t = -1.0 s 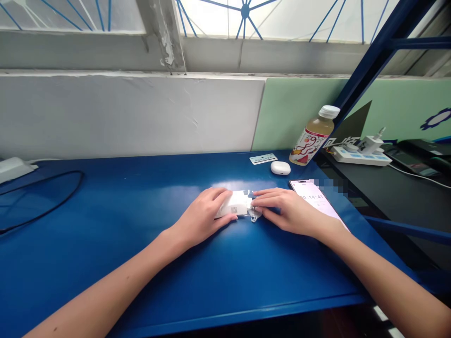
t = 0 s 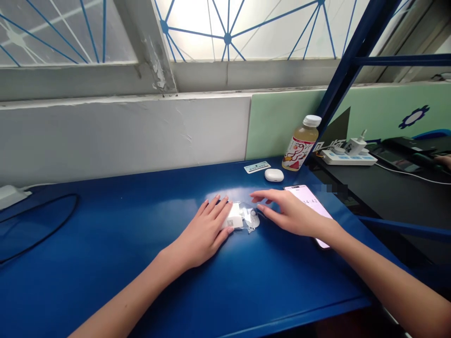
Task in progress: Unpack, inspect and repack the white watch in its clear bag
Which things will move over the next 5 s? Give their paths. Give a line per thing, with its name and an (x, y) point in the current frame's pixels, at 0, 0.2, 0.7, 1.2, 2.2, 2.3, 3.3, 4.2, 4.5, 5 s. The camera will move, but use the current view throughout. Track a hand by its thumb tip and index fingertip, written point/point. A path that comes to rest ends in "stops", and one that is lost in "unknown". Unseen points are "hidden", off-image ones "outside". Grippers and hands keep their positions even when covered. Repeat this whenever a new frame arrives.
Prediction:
clear plastic bag with white card: (235, 216) (235, 212) (236, 214) (236, 214) (236, 215) (236, 215) (238, 217) (246, 211) (247, 216) (245, 223)
left hand: (233, 228)/(235, 203) (233, 229)/(234, 202) (234, 227)/(233, 199) (235, 227)/(236, 201) (235, 227)/(234, 201) (235, 227)/(234, 202) (238, 230)/(237, 204) (231, 214)/(232, 210) (227, 207)/(229, 210) (223, 211)/(224, 210)
right hand: (260, 208)/(248, 197) (260, 208)/(254, 199) (254, 219)/(241, 208) (251, 224)/(239, 210) (248, 221)/(240, 211) (249, 221)/(240, 214) (259, 210)/(245, 205) (259, 194)/(256, 196) (257, 194)/(252, 195) (257, 201)/(250, 196)

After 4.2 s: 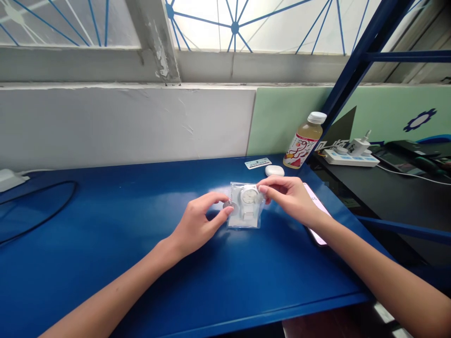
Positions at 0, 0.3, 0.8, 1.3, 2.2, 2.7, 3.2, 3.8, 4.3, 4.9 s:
white wristwatch: (249, 200) (249, 201) (244, 207) (244, 209) (243, 213) (243, 212) (241, 211) (243, 211) (241, 210) (244, 207)
clear plastic bag with white card: (245, 206) (246, 210) (244, 218) (244, 217) (244, 223) (245, 223) (244, 222) (244, 219) (241, 216) (238, 209)
left hand: (230, 208)/(231, 204) (227, 201)/(228, 204) (222, 205)/(223, 204) (225, 210)/(224, 197) (241, 244)/(234, 199) (240, 245)/(233, 201) (241, 247)/(233, 201) (239, 242)/(234, 196) (235, 243)/(229, 195) (225, 216)/(224, 194)
right hand: (259, 188)/(256, 191) (257, 190)/(252, 190) (257, 197)/(250, 191) (252, 237)/(243, 195) (251, 242)/(240, 197) (254, 232)/(243, 193) (248, 231)/(241, 197) (262, 246)/(247, 191) (260, 244)/(247, 187) (261, 204)/(250, 185)

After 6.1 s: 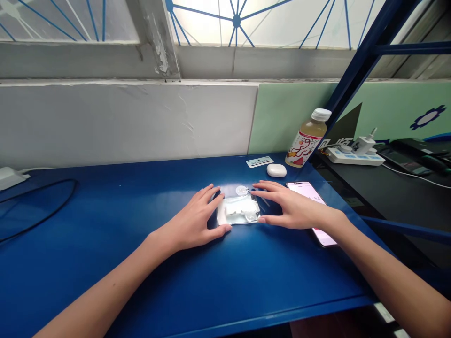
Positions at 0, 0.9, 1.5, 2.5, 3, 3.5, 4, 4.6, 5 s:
white wristwatch: (244, 208) hidden hidden hidden hidden hidden hidden hidden (252, 205)
left hand: (230, 229)/(226, 196) (228, 221)/(227, 183) (230, 224)/(226, 198) (235, 227)/(232, 198) (234, 227)/(231, 198) (235, 229)/(231, 200) (226, 226)/(224, 201) (236, 222)/(234, 200) (234, 221)/(231, 200)
right hand: (260, 222)/(249, 192) (260, 196)/(258, 204) (256, 213)/(251, 191) (253, 224)/(248, 196) (250, 210)/(245, 198) (260, 203)/(246, 202) (262, 208)/(254, 209) (254, 217)/(247, 207) (262, 209)/(258, 205)

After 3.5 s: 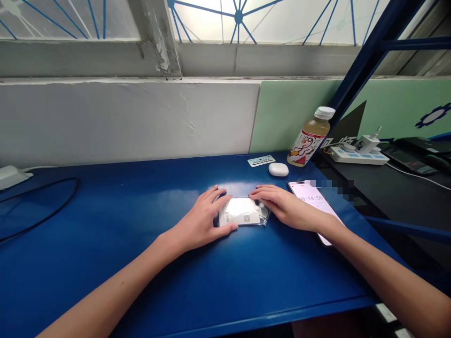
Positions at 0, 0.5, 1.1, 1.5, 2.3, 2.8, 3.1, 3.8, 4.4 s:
white wristwatch: hidden hidden hidden (254, 205) (260, 205) (275, 172) (275, 163) (270, 192) (230, 173)
clear plastic bag with white card: (241, 211) (237, 210) (238, 209) (237, 208) (237, 211) (236, 208) (235, 209) (241, 214) (227, 207)
left hand: (236, 228)/(232, 199) (228, 225)/(225, 201) (237, 222)/(235, 199) (235, 221)/(232, 200) (238, 224)/(234, 202) (236, 220)/(231, 196) (236, 226)/(230, 189) (239, 216)/(248, 205) (243, 197)/(253, 207)
right hand: (262, 203)/(248, 202) (264, 208)/(256, 209) (255, 216)/(249, 206) (264, 209)/(259, 205) (261, 213)/(255, 206) (286, 170)/(276, 166) (290, 164)/(280, 159) (256, 201)/(264, 194) (230, 157)/(209, 164)

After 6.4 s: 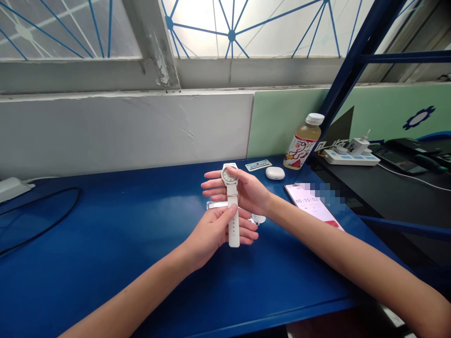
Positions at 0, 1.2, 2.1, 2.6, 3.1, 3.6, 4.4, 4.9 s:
white wristwatch: (230, 180) (232, 179) (250, 161) (233, 177) (234, 189) (237, 193) (235, 187) (244, 206)
left hand: (243, 202)/(252, 218) (233, 197)/(245, 209) (257, 234)/(264, 220) (242, 206)/(241, 188) (244, 209)/(253, 208) (250, 214)/(258, 221) (238, 202)/(244, 204) (234, 213)/(244, 201)
right hand: (225, 168)/(206, 176) (225, 163)/(220, 173) (257, 142)/(238, 146) (221, 169)/(230, 175) (221, 169)/(210, 174) (230, 154)/(209, 173) (234, 153)/(209, 168) (256, 217)/(242, 206)

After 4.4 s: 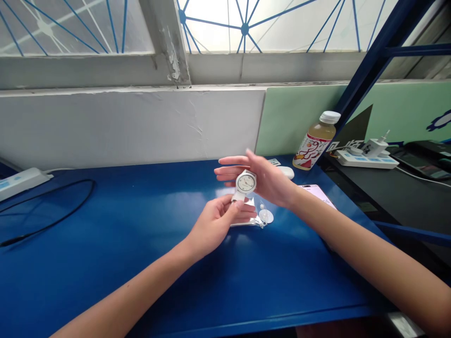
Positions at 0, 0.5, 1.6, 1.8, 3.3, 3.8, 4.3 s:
white wristwatch: (245, 184) (253, 204) (265, 204) (265, 208) hidden hidden hidden
left hand: (247, 200)/(253, 202) (243, 210)/(253, 199) (245, 219)/(248, 202) (247, 222)/(250, 203) (248, 223)/(249, 204) (247, 226)/(248, 205) (245, 227)/(250, 205)
right hand: (246, 149)/(220, 164) (265, 215)/(252, 204) (274, 213)/(264, 203) (273, 216)/(261, 210) (270, 222)/(253, 197) (267, 216)/(253, 198) (264, 217)/(254, 205)

